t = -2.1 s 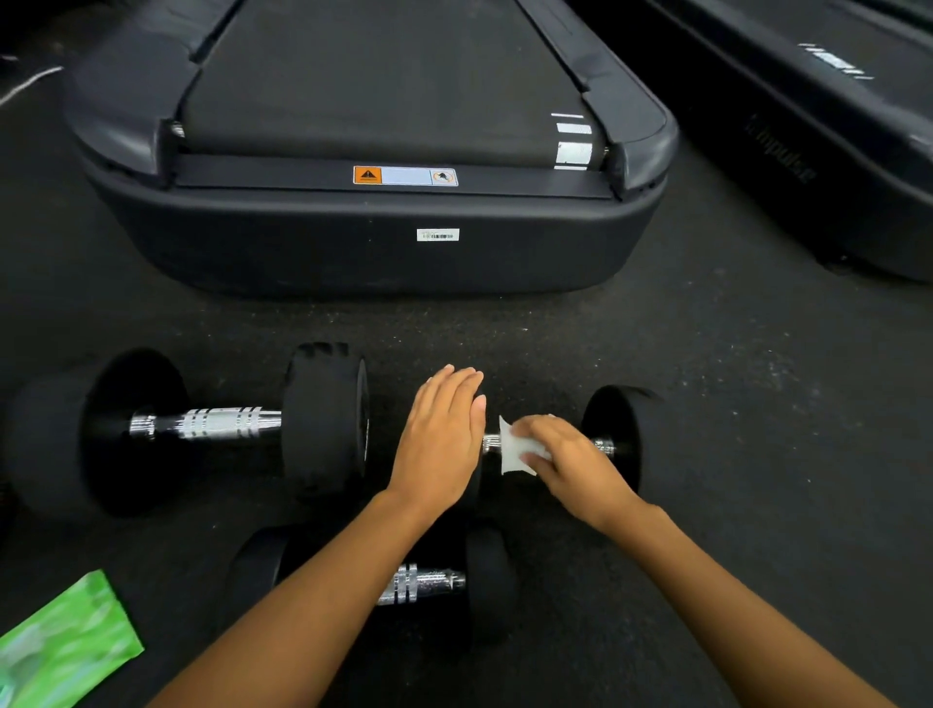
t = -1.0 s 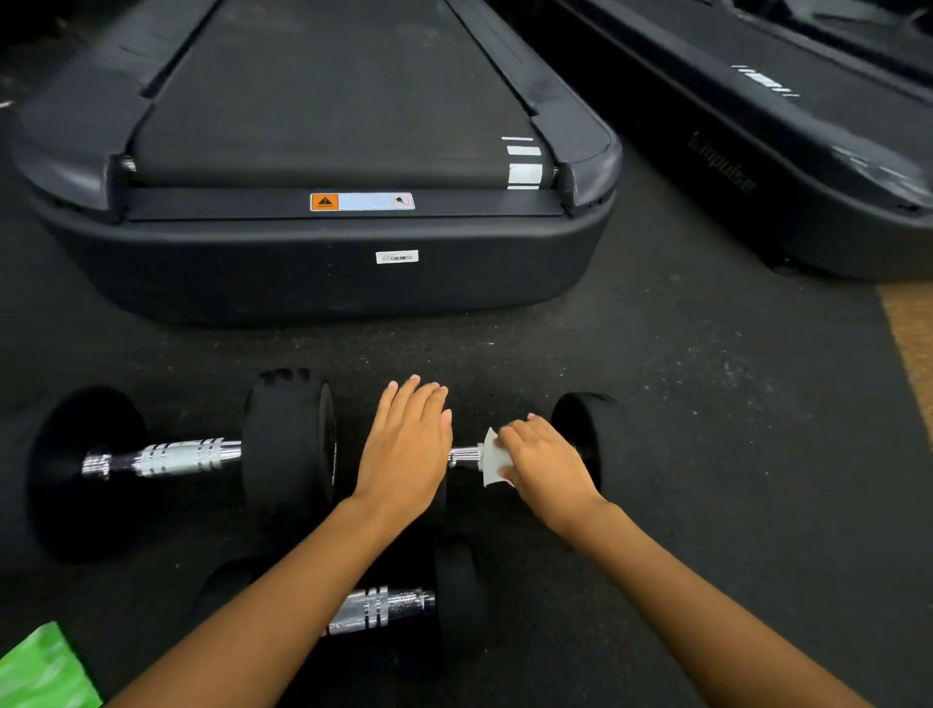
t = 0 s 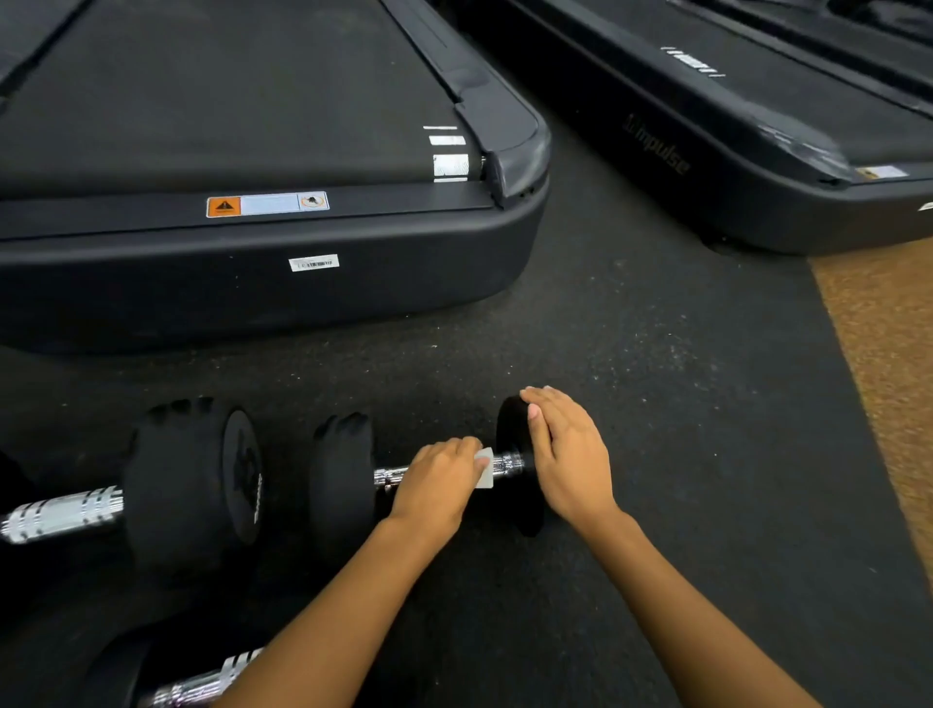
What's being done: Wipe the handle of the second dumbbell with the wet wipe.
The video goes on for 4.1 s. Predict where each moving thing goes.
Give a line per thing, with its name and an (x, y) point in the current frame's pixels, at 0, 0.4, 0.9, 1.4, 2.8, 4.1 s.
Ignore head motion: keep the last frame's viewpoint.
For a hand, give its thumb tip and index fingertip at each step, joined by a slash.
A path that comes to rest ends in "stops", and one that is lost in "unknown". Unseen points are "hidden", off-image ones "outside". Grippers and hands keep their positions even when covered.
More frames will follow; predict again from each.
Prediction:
white wet wipe: (481, 467) (480, 465) (487, 458) (502, 458) (502, 470) (510, 456)
left hand: (485, 449)/(485, 435) (479, 449)/(475, 436) (474, 445)/(466, 440) (494, 446)/(486, 449) (500, 471)/(510, 433) (511, 443)/(496, 459)

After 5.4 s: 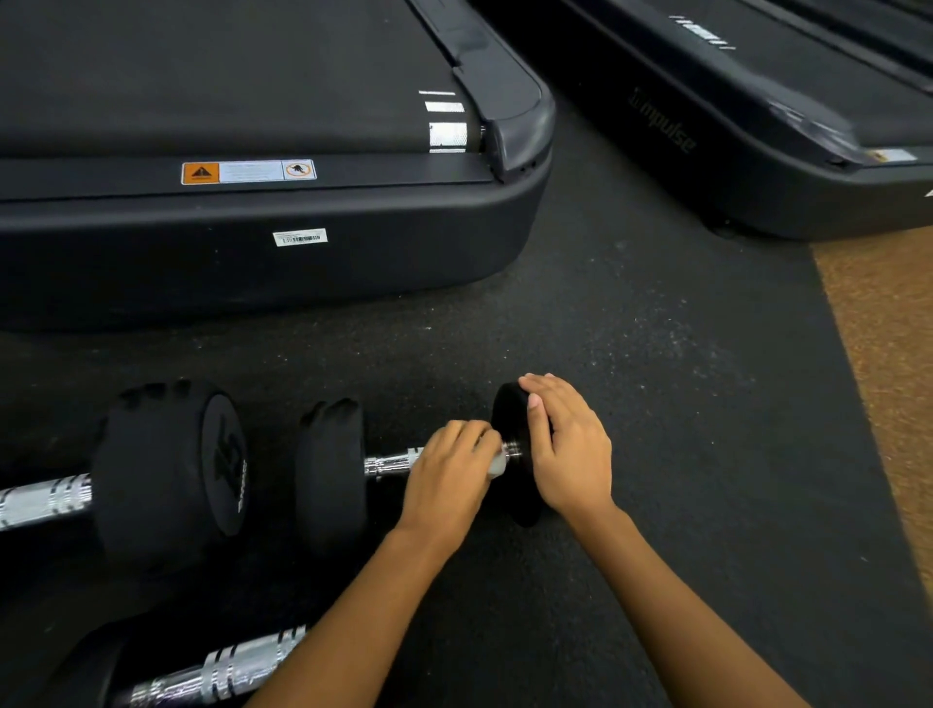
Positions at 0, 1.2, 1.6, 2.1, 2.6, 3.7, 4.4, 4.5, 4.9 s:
white wet wipe: (497, 463) (496, 444) (493, 443) (509, 460) (490, 463) (502, 448) (488, 435) (495, 436) (486, 436)
left hand: (487, 495)/(496, 456) (485, 427)/(474, 434) (480, 427)/(469, 435) (499, 489)/(506, 454) (482, 487)/(489, 460) (492, 429)/(486, 433) (470, 431)/(463, 434) (478, 436)/(473, 435) (467, 433)/(462, 433)

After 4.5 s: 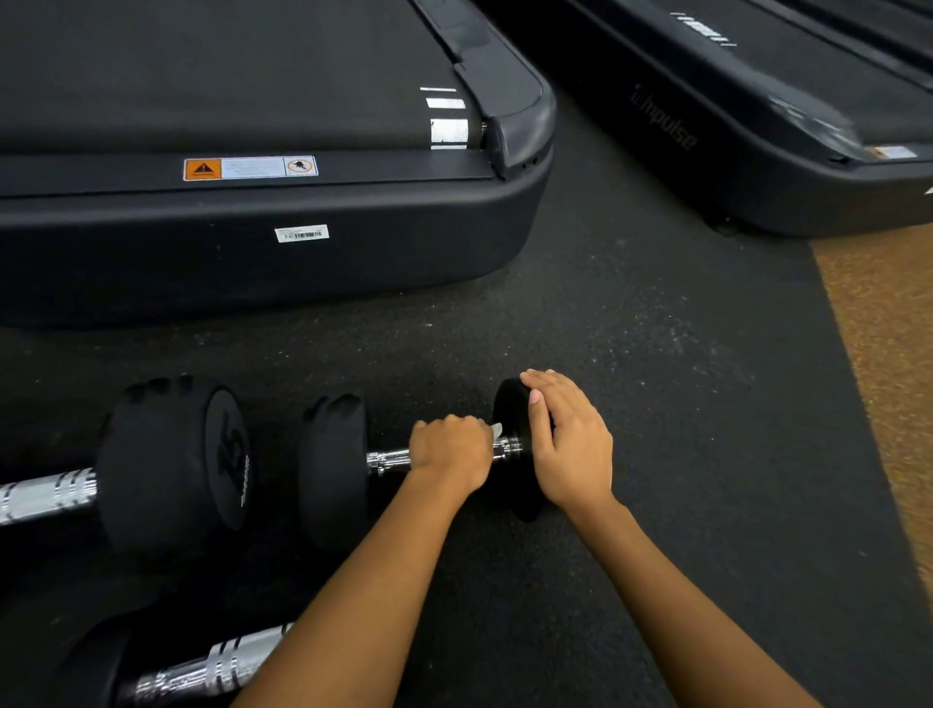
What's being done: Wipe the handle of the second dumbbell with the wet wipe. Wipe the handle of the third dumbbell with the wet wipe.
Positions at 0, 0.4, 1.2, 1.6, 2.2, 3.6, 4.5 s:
white wet wipe: (496, 432) (487, 432) (500, 451) (496, 458) (505, 450) (483, 455) (74, 553)
left hand: (479, 432)/(474, 431) (468, 429)/(464, 429) (504, 443)/(505, 421) (492, 458)/(503, 425) (505, 445)/(502, 428) (477, 473)/(483, 454) (102, 564)/(58, 477)
right hand: (540, 391)/(524, 373) (539, 392)/(524, 374) (539, 391)/(524, 374) (539, 391)/(524, 374) (538, 390)/(524, 373) (538, 392)/(524, 374) (112, 530)/(112, 527)

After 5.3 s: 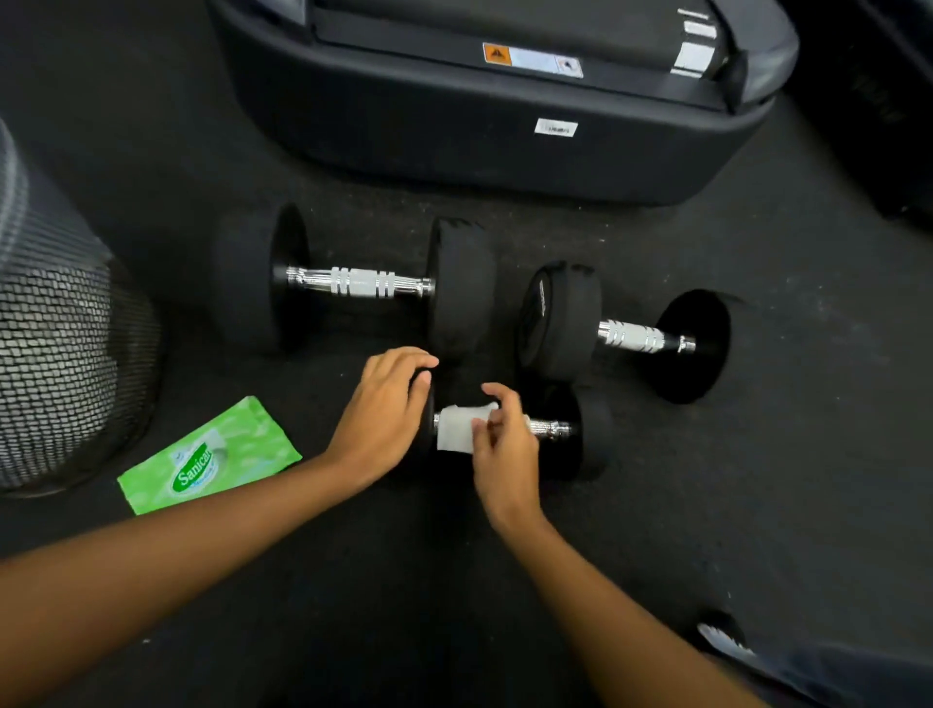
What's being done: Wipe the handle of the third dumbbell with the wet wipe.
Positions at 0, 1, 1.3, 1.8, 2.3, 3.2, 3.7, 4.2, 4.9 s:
white wet wipe: (464, 428) (455, 417) (448, 425) (455, 426) (459, 426) (490, 432) (480, 429) (463, 430) (449, 431)
right hand: (477, 417)/(479, 386) (466, 405)/(460, 405) (459, 427)/(448, 404) (465, 438)/(461, 411) (467, 428)/(468, 406) (512, 448)/(494, 412) (485, 427)/(482, 411) (482, 444)/(469, 407) (454, 437)/(446, 419)

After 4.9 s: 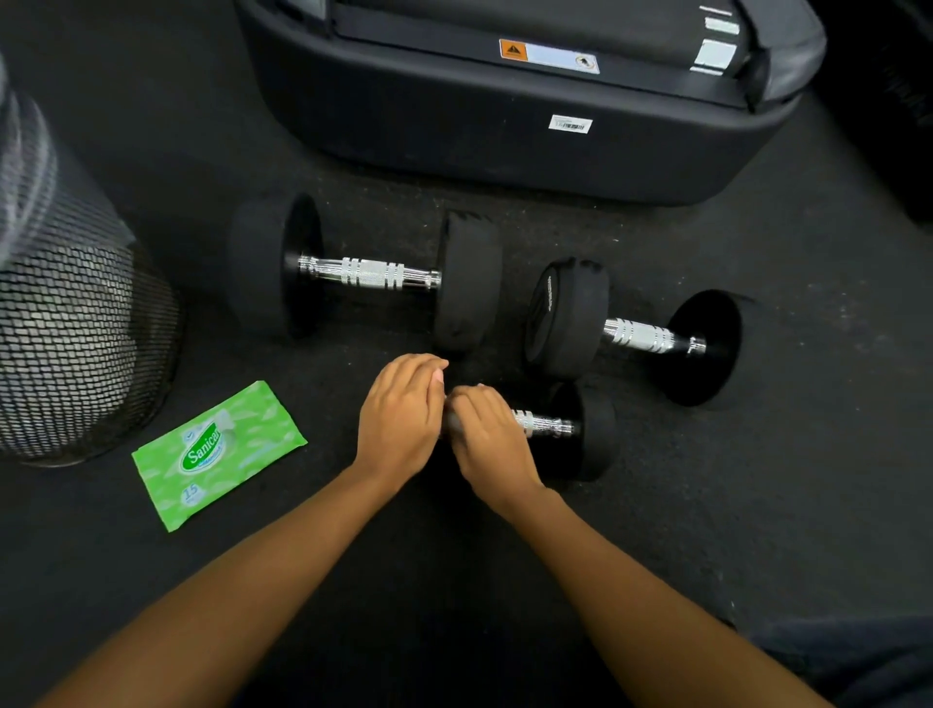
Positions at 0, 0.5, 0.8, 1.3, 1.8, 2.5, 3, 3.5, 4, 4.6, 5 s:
white wet wipe: (452, 422) (453, 421) (452, 418) (455, 409) (446, 410) (467, 417) (465, 416) (455, 402) (460, 402) (447, 409) (462, 414)
right hand: (456, 427)/(449, 409) (453, 417)/(447, 397) (449, 414)/(448, 405) (468, 404)/(462, 394) (456, 416)/(446, 401) (478, 440)/(471, 405) (474, 437)/(469, 402) (466, 396)/(467, 404) (474, 394)/(478, 417) (456, 411)/(445, 397) (452, 420)/(444, 410)

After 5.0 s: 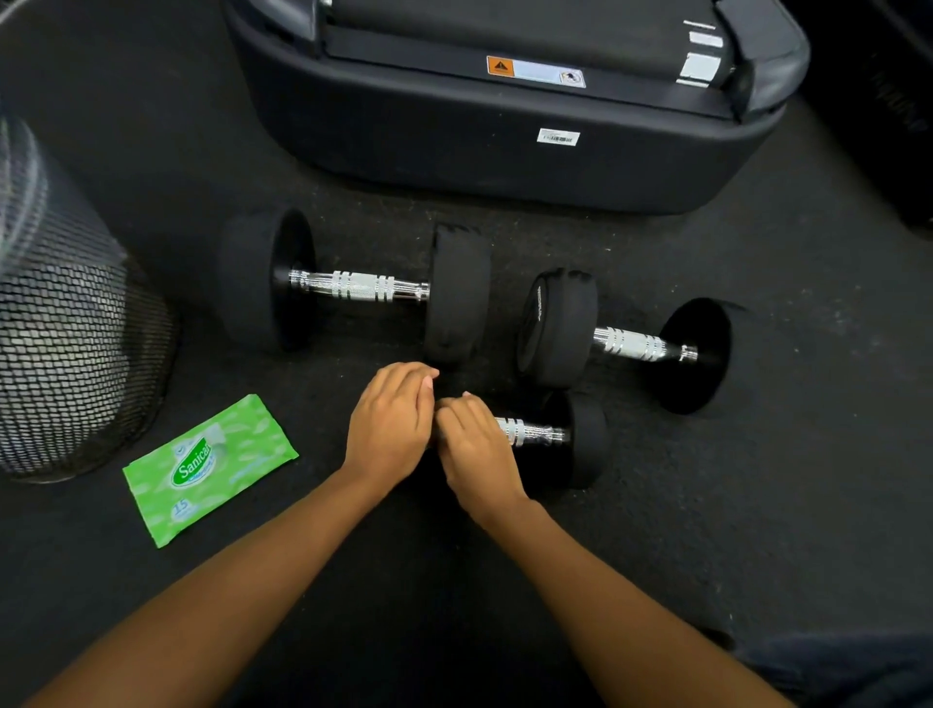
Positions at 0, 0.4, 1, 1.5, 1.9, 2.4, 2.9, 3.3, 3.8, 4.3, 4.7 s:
right hand: (442, 432)/(434, 422) (479, 428)/(474, 413) (465, 433)/(457, 407) (477, 443)/(464, 410) (454, 404)/(446, 410) (444, 436)/(438, 419) (472, 411)/(467, 411) (469, 432)/(455, 409) (458, 415)/(453, 416) (453, 439)/(443, 414) (455, 449)/(445, 422)

